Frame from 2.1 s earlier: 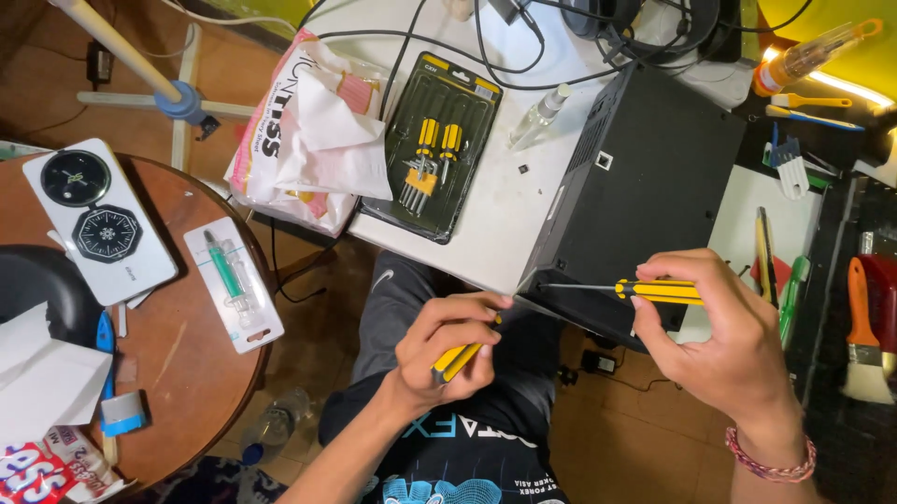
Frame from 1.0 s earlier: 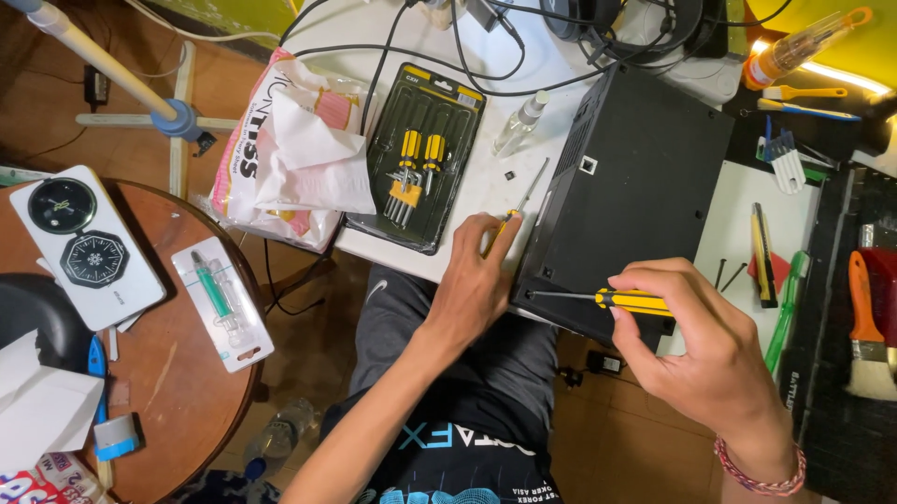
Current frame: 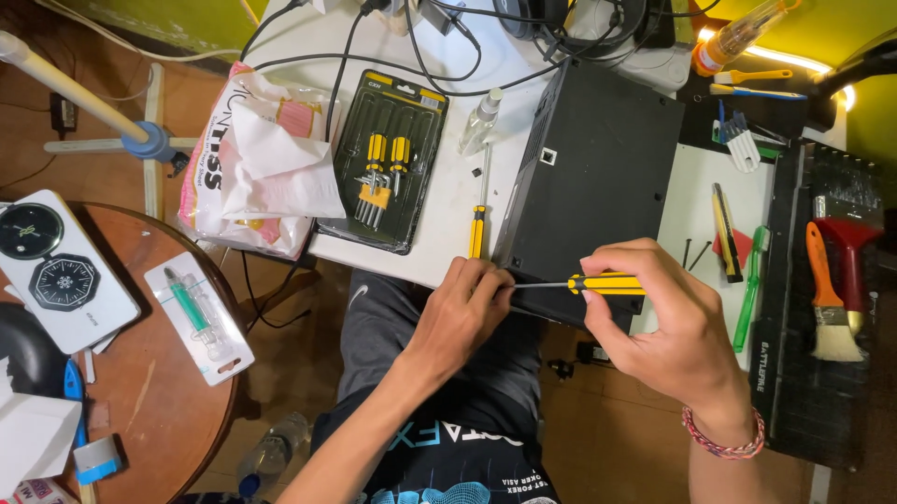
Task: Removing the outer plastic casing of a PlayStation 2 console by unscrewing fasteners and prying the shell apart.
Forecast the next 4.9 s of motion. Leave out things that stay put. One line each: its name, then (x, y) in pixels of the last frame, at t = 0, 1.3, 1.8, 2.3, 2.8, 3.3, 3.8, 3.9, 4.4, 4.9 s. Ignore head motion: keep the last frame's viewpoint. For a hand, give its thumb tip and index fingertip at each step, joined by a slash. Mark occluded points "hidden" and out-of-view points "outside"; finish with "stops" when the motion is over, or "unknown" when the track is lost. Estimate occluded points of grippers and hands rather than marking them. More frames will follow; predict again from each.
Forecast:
yellow and black Phillips screwdriver: (582, 284) (638, 250) (723, 237) (710, 222) (724, 222) (872, 289) (739, 330) (718, 328) (696, 322) (695, 314)
short black screw: hidden (581, 249) (661, 213) (667, 221) (671, 227) stops
left hand: (505, 283)/(505, 282) (582, 259)/(578, 244) (569, 250)/(573, 256) (570, 241)/(580, 250) (567, 245)/(576, 257) (564, 250)/(572, 258) (557, 251)/(566, 262) (556, 251)/(565, 261) (557, 252)/(563, 262) (559, 249)/(570, 256)
right hand: (593, 287)/(591, 267) (590, 249)/(593, 252) (664, 225)/(671, 218) (679, 228)/(682, 242) (687, 213)/(689, 225) outside (757, 318)/(755, 311) (729, 316)/(731, 310) (696, 309)/(704, 305) (688, 321)/(691, 312)

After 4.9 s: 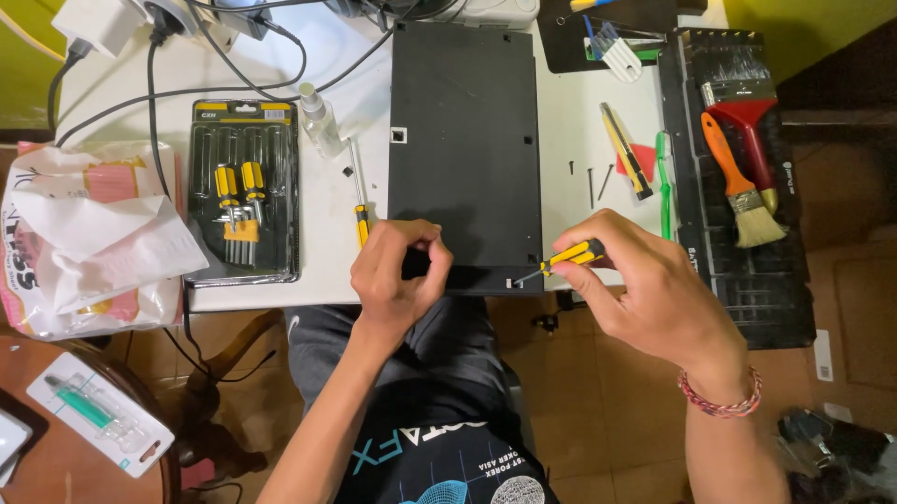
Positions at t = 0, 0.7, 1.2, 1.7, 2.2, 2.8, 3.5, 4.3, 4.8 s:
yellow and black Phillips screwdriver: (558, 262) (578, 266) (567, 267) (658, 213) (567, 202) (567, 175) stops
left hand: (423, 232)/(433, 237) (422, 230)/(433, 239) (424, 230)/(432, 240) (421, 233)/(430, 245) (431, 235)/(434, 244) (430, 229)/(434, 238) (466, 227)/(423, 176) (471, 228)/(428, 177) (469, 228)/(432, 175)
right hand: (564, 267)/(566, 256) (598, 254)/(598, 249) (581, 262)/(580, 247) (676, 236)/(698, 246) (566, 223)/(577, 236) (564, 188)/(583, 197) (543, 227)/(541, 201) stops

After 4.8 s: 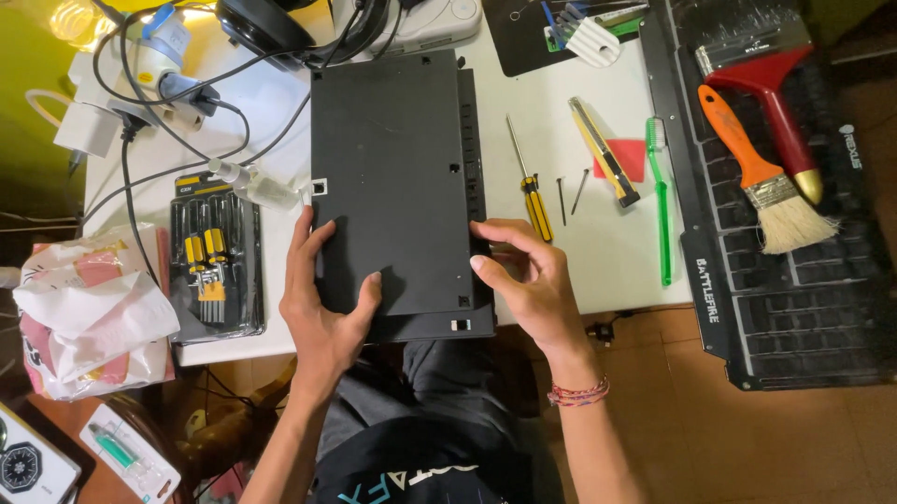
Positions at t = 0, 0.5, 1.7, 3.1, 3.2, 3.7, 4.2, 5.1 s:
black PlayStation 2 console: (395, 196) (393, 195) (400, 198) (396, 194) (397, 194) (396, 194) (378, 196) (363, 202)
left hand: (380, 272)/(331, 223) (381, 273)/(334, 225) (363, 362)/(302, 266) (338, 351)/(302, 286) (338, 352)/(302, 286) (334, 352)/(297, 288) (319, 353)/(290, 291) (293, 344)/(280, 292)
right hand: (470, 264)/(473, 228) (463, 268)/(473, 226) (441, 353)/(467, 265) (437, 333)/(413, 272) (436, 329)/(409, 274) (426, 333)/(399, 302) (398, 337)/(342, 299) (386, 332)/(328, 302)

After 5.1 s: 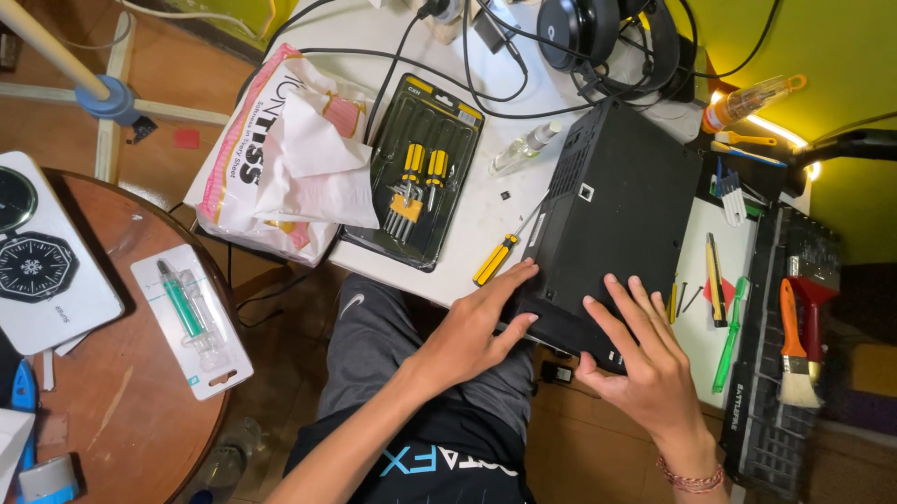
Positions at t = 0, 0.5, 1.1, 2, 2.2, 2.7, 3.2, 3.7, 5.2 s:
black PlayStation 2 console: (610, 231) (643, 244) (644, 241) (634, 238) (636, 237) (642, 236) (638, 236) (637, 235) (649, 238)
left hand: (533, 318)/(534, 266) (561, 313)/(582, 274) (553, 313)/(546, 262) (575, 335)/(533, 249) (575, 334)/(553, 236) (584, 322)/(558, 241) (578, 305)/(566, 248) (577, 301)/(566, 247) (610, 348)/(587, 240)
right hand: (594, 345)/(587, 302) (595, 348)/(599, 305) (586, 298)/(647, 239) (570, 262)/(676, 194) (575, 262)/(678, 195) (616, 258)/(703, 195) (608, 262)/(707, 202) (610, 246)/(694, 211) (649, 237)/(709, 217)

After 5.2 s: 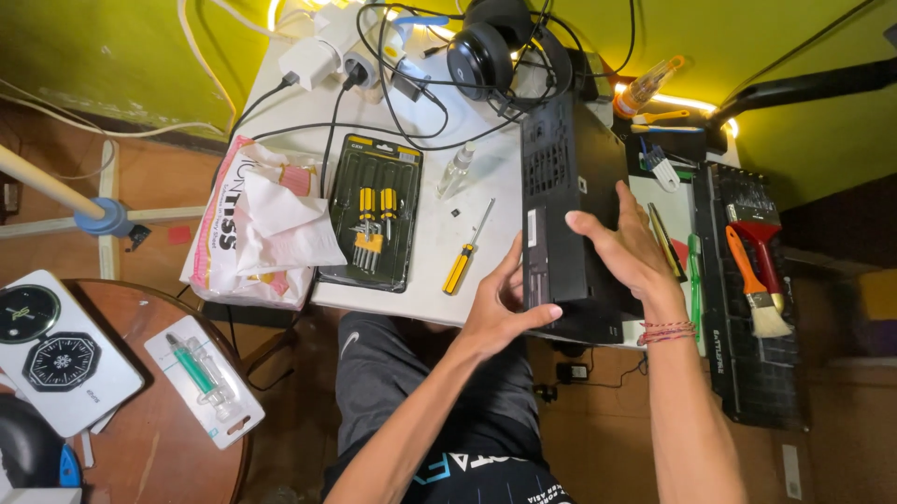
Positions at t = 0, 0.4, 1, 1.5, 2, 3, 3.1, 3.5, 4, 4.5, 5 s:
black PlayStation 2 console: (572, 214) (586, 202) (633, 209) (638, 205) (648, 199) (648, 215) (647, 215) (653, 200) (624, 209) (625, 210) (637, 191)
yellow and black flathead screwdriver: (468, 249) (468, 249) (468, 249) (468, 249) (468, 249) (468, 249) (468, 249) (468, 249) (487, 223) (482, 225) (690, 240)
black plastic expansion bay cover: (565, 252) (598, 241) (638, 253) (639, 246) (644, 243) (660, 260) (660, 261) (654, 260) (647, 258) (644, 262) (631, 245)
left hand: (561, 314)/(525, 229) (600, 334)/(537, 210) (623, 317)/(599, 212) (622, 298)/(578, 236) (619, 285)/(589, 218) (641, 311)/(618, 244) (642, 311)/(614, 245) (619, 314)/(588, 256) (610, 283)/(605, 240) (596, 270)/(595, 241) (596, 286)/(568, 230)
right hand: (565, 212)/(623, 185) (615, 197)/(628, 196) (662, 219)/(598, 212) (638, 244)/(628, 233) (606, 262)/(612, 248) (655, 265)/(651, 259) (671, 267)/(669, 262) (545, 266)/(539, 252) (478, 282)/(456, 274) (464, 248)/(447, 244) (733, 235)/(756, 217)

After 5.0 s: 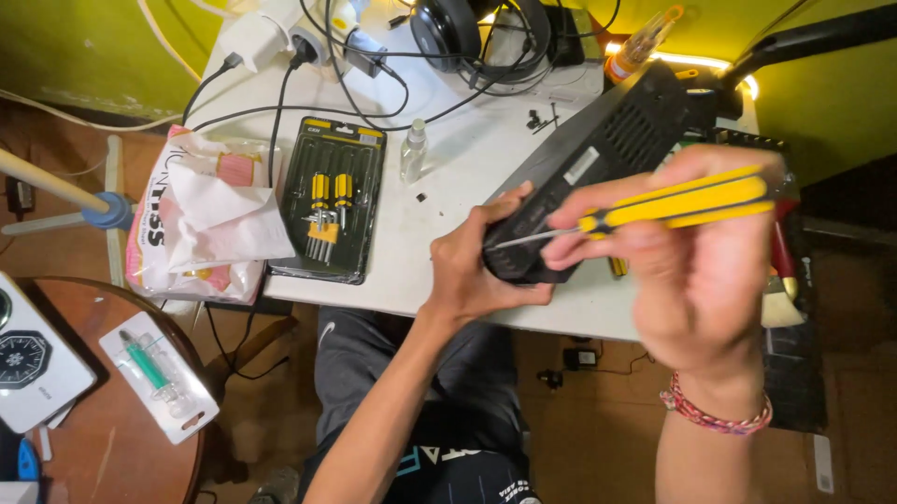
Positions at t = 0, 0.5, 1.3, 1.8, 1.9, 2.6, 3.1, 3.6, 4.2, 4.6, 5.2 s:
black PlayStation 2 console: (589, 165) (577, 154) (581, 181) (564, 171) (566, 171) (567, 172) (577, 174) (576, 174) (576, 164) (588, 173) (583, 168)
yellow and black flathead screwdriver: (603, 223) (671, 135) (524, 108) (574, 102) (589, 114) (597, 101) (514, 115) (518, 115) (691, 125) (649, 212) (744, 194)
black plastic expansion bay cover: (584, 228) (567, 209) (584, 223) (573, 215) (574, 217) (577, 220) (582, 222) (596, 219) (597, 208) (597, 220) (739, 208)
left hand: (550, 274)/(511, 212) (543, 260)/(493, 195) (547, 268)/(505, 210) (548, 259)/(502, 197) (551, 261)/(507, 202) (553, 262)/(508, 202) (550, 263)/(508, 203) (547, 263)/(507, 204) (541, 264)/(499, 203) (546, 271)/(506, 211) (552, 267)/(502, 202)
right hand: (634, 217)/(671, 193) (690, 131)/(673, 121) (517, 117)/(516, 138) (576, 94)/(546, 104) (594, 105)/(561, 113) (615, 91)/(572, 101) (500, 104)/(525, 149) (507, 101)/(525, 148) (663, 152)/(653, 156) (547, 262)/(636, 212) (859, 260)/(716, 171)

